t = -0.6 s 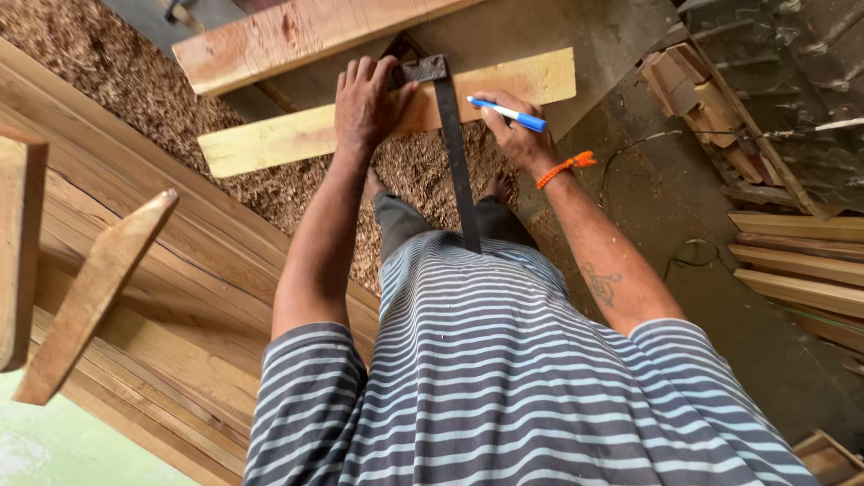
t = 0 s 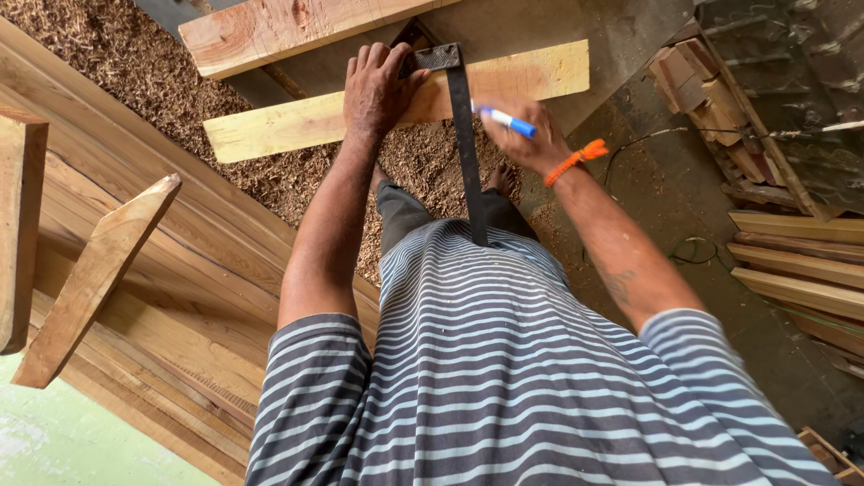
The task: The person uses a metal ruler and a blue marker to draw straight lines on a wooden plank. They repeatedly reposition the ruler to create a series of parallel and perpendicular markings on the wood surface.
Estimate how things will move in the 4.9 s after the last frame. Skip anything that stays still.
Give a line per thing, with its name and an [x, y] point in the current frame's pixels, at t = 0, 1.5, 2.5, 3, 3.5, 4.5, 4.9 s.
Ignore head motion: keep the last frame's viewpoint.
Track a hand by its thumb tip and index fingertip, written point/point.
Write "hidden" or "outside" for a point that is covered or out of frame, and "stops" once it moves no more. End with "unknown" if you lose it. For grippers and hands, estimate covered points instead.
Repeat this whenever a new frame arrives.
black metal try square ruler: [463, 128] [459, 129] [456, 124] [461, 124] [446, 124] stops
blue and white marker: [505, 120] [502, 100] [502, 98] [515, 136] [509, 98] [491, 94] [486, 94]
left hand: [427, 74]/[404, 51] [429, 72]/[396, 52] [423, 70]/[390, 51] [427, 66]/[395, 48] [410, 68]/[376, 48] [409, 68]/[377, 55] [409, 69]/[385, 46]
right hand: [486, 118]/[478, 110] [480, 94]/[474, 83] [482, 101]/[473, 94] [491, 131]/[485, 124] [488, 93]/[478, 86] [470, 91]/[462, 81] [466, 90]/[459, 79]

